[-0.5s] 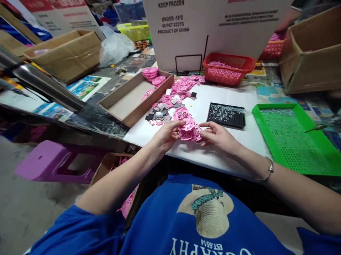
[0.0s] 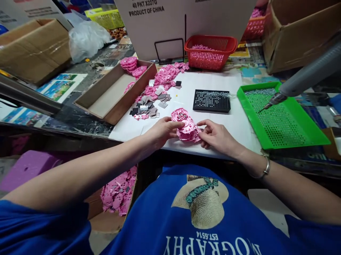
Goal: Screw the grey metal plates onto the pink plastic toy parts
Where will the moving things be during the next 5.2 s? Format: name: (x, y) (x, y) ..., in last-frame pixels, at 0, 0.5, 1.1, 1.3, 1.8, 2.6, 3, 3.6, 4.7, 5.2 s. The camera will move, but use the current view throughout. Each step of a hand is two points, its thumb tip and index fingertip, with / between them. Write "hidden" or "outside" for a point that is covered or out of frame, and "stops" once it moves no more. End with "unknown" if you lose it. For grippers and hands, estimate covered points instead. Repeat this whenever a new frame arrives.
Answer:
pink plastic toy shell: (180, 118) (176, 117) (173, 118) (169, 119) (164, 121) (146, 124) (143, 125) (139, 125) (162, 126) (157, 127)
pink plastic toy shell: hidden hidden hidden hidden hidden (161, 130) (160, 130) (156, 128) (178, 130) (174, 130)
pink plastic toy shell: hidden hidden hidden hidden hidden hidden hidden (176, 136) (176, 136) (189, 130)
pink plastic toy shell: hidden hidden hidden hidden (186, 132) (175, 130) (168, 132) (168, 132) (206, 133) (206, 139)
pink plastic toy shell: hidden (200, 136) (198, 136) (197, 136) (196, 136) (194, 138) (201, 135) (214, 131) hidden (220, 142)
left hand: (186, 125)/(179, 121) (179, 125)/(173, 120) (176, 126)/(173, 120) (173, 127)/(171, 119) (166, 128)/(166, 121) (149, 132)/(150, 120) (147, 132)/(148, 121) (145, 132)/(146, 120) (166, 132)/(168, 122) (163, 131)/(166, 123)
right hand: (198, 134)/(196, 128) (204, 134)/(200, 129) (204, 135)/(199, 130) (203, 134)/(199, 131) (198, 130)/(196, 130) (188, 125)/(192, 132) (180, 128)/(185, 133) (209, 134)/(208, 126) (213, 134)/(208, 131) (187, 147)/(181, 145)

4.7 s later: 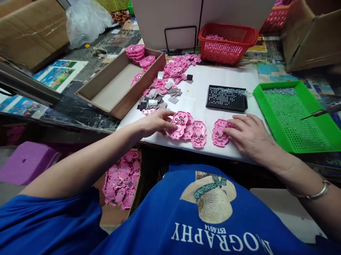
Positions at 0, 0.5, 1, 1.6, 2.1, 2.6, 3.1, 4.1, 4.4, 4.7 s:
pink plastic toy shell: (178, 123) (173, 125) (167, 122) (160, 127) (151, 130) (161, 128) (157, 118) (165, 130) stops
pink plastic toy shell: (188, 127) (184, 127) (184, 127) (184, 127) (184, 127) (184, 127) (184, 125) (188, 118) (188, 118) (187, 121)
pink plastic toy shell: hidden hidden (195, 126) (196, 127) (206, 134) stops
pink plastic toy shell: (199, 134) (202, 128) (208, 130) (221, 132) stops
pink plastic toy shell: (221, 132) (238, 134) stops
pink plastic toy shell: hidden (239, 143) (239, 143) (239, 143) (239, 143) (239, 143) (245, 139) (256, 133) (254, 132) (245, 123)
left hand: (179, 130)/(179, 119) (177, 129)/(177, 120) (170, 125)/(170, 114) (165, 127)/(166, 118) (155, 126)/(160, 121) (164, 123)/(168, 127) (188, 138)/(179, 119) (176, 117)/(184, 117) (177, 110)/(192, 113) (179, 116)/(195, 119)
right hand: (228, 134)/(222, 130) (200, 146)/(193, 143) (204, 141)/(199, 134) (194, 117)/(189, 116) (178, 118)/(173, 119) (179, 113)/(180, 115) (193, 112)/(191, 115) (254, 118)/(252, 120) (256, 117)/(251, 119) (260, 120)/(250, 118)

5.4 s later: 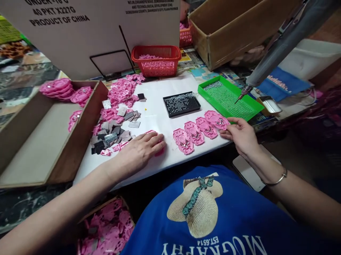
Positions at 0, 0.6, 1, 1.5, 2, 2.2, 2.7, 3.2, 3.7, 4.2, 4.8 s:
pink plastic toy shell: (140, 163) (140, 163) (140, 163) (140, 163) (126, 151) (126, 154) (136, 156) stops
pink plastic toy shell: (157, 144) (156, 144) (150, 140) (150, 140) (155, 144) (157, 150) (155, 152) stops
pink plastic toy shell: (217, 120) (214, 122) (215, 119) (214, 121) (211, 129) (211, 130) (212, 131) stops
grey metal plate: hidden hidden hidden hidden hidden hidden (134, 124) (143, 122) (145, 133) (160, 151) (161, 153)
left hand: (151, 147)/(164, 145) (152, 150)/(163, 145) (191, 156)/(185, 128) (188, 153)/(181, 127) (166, 153)/(151, 130) (166, 159)/(150, 135) (160, 161)/(136, 143) (157, 168)/(133, 146) (129, 142)/(125, 130) (119, 122)/(118, 114) (130, 118)/(130, 114)
right hand: (224, 125)/(227, 120) (224, 128)/(226, 125) (216, 123)/(213, 115) (213, 126)/(210, 118) (201, 131)/(196, 124) (192, 131)/(187, 125) (136, 125)/(134, 124) (145, 126)/(141, 122) (150, 132)/(148, 134) (164, 153)/(168, 153) (154, 139)/(157, 139)

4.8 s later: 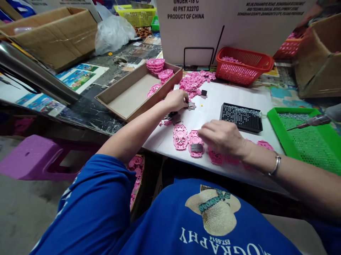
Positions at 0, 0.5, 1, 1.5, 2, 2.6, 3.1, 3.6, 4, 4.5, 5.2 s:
grey metal plate: hidden (192, 106) (198, 98) (202, 112) (221, 143) (225, 156) (228, 140) (184, 138) (179, 139) stops
grey metal plate: hidden hidden hidden hidden hidden hidden hidden (158, 138) (165, 143) (210, 142) (216, 149)
grey metal plate: hidden (185, 101) (195, 107) (198, 115) (201, 126) (217, 151) (218, 146) (157, 146) (165, 148) (177, 151) (198, 153)
left hand: (186, 106)/(187, 103) (183, 100)/(181, 98) (193, 111)/(196, 101) (205, 116)/(211, 113) (204, 126)/(205, 126) (224, 154)/(215, 151) (225, 149)/(211, 146) (163, 138)/(158, 140) (169, 143)/(164, 147) (184, 148)/(183, 143) (225, 161)/(215, 140)
right hand: (199, 133)/(200, 135) (189, 108)/(193, 105) (196, 103)/(204, 102) (212, 113)/(204, 112) (231, 148)/(228, 147) (237, 164)/(229, 170) (230, 143)/(231, 147) (185, 138)/(184, 139) (177, 134)/(178, 135) (209, 140)/(210, 143) (218, 150)/(217, 150)

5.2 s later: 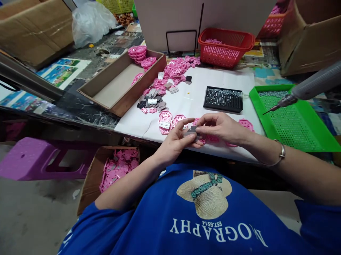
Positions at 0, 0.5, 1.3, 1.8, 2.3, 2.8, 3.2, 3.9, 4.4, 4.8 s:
grey electric screwdriver: (312, 86) (312, 86) (312, 86) (312, 86) (312, 86) (312, 86) (312, 86) (312, 86) outside outside
grey metal plate: (194, 130) (215, 128) hidden hidden hidden (215, 132) stops
grey metal plate: hidden hidden (217, 131) (228, 129) (238, 137) (242, 122) (233, 136) hidden hidden hidden
grey metal plate: (177, 133) (192, 133) (212, 131) (219, 134) (232, 149) (222, 114) (222, 127) (258, 135) (255, 137) (260, 142)
left hand: (200, 136)/(195, 121) (199, 133)/(194, 129) (221, 136)/(216, 123) (221, 132)/(215, 127) (243, 140)/(238, 143) (228, 104)/(222, 103) (228, 126)/(220, 120) (256, 133)/(255, 133) (254, 139)/(255, 138) (259, 144)/(262, 146)
right hand: (196, 128)/(197, 129) (214, 125)/(210, 124) (219, 126)/(222, 130) (232, 125)/(229, 124) (239, 144)/(225, 136) (242, 119)/(234, 118) (232, 132)/(230, 132) outside/(316, 92) outside outside

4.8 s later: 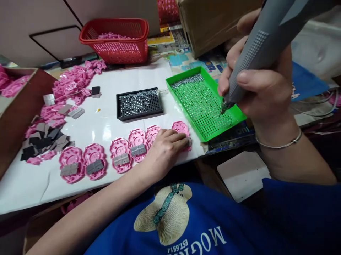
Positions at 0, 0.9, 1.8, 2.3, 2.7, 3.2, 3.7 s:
grey electric screwdriver: (264, 44) (273, 73) (244, 95) (251, 91) (257, 88) (266, 84) (273, 80)
right hand: (233, 81)/(243, 26) (230, 99)/(239, 80) (228, 98)/(235, 75) unknown

